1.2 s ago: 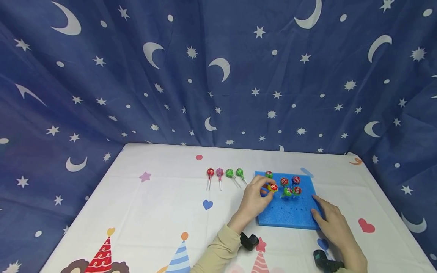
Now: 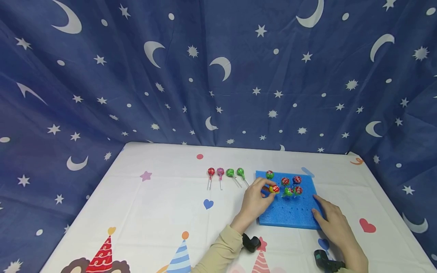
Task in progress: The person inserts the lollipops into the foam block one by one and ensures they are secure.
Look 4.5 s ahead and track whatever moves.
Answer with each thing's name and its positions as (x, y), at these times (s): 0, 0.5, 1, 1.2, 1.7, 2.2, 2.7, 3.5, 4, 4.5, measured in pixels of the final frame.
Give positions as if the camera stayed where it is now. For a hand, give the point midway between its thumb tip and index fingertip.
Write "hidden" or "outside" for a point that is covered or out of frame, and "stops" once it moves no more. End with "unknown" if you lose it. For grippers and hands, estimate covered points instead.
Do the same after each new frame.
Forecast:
left hand: (274, 189) (274, 189) (270, 187) (264, 183) (243, 172) (223, 165) (211, 163) (212, 167) stops

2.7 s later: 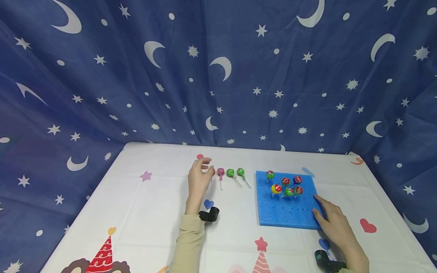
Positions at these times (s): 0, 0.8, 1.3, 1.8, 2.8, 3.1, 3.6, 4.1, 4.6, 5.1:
red-wrapped lollipop: (211, 172) (211, 172) (211, 171) (211, 172) (214, 168) (219, 168) (233, 172) (243, 175) (253, 179) (265, 186)
left hand: (211, 163) (212, 167) (213, 169) (212, 170) (214, 166) (220, 167) (234, 171) (244, 175) (255, 179) (267, 187)

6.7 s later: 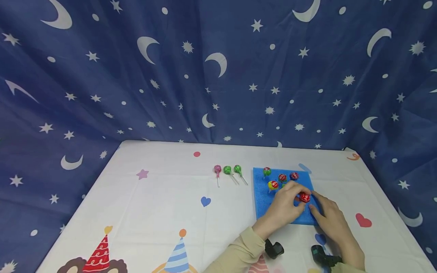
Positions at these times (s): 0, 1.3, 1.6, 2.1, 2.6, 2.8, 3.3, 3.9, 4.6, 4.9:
left hand: (306, 198) (310, 197) (310, 196) (310, 196) (309, 197) (309, 197) (305, 195) (290, 186) (267, 172) (254, 169)

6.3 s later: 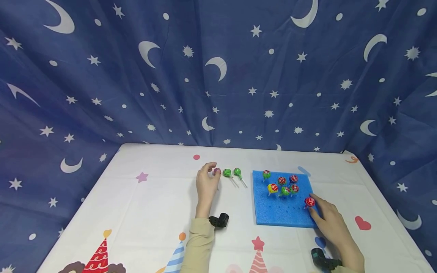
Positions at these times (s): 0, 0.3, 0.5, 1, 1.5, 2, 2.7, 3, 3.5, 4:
pink-wrapped lollipop: (217, 171) (217, 171) (217, 171) (217, 171) (217, 172) (217, 174) (218, 174) (221, 174) (230, 173) (240, 172)
left hand: (217, 167) (216, 169) (216, 169) (216, 169) (217, 170) (218, 171) (218, 172) (222, 172) (231, 172) (241, 173)

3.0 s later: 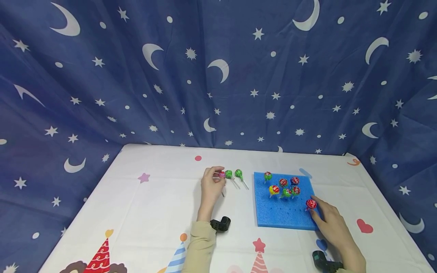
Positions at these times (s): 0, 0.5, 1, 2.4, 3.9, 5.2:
pink-wrapped lollipop: (223, 175) (231, 174) (242, 173) (279, 193) (299, 198) (300, 201)
left hand: (223, 173) (233, 173) (243, 174) (282, 193) (301, 198) (301, 201)

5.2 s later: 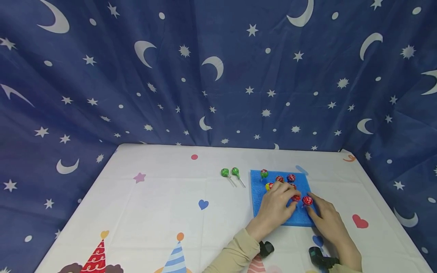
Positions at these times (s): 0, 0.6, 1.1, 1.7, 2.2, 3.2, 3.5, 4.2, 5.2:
left hand: (297, 198) (297, 200) (296, 200) (289, 195) (282, 188) (259, 176) (249, 174) (229, 167) (224, 168)

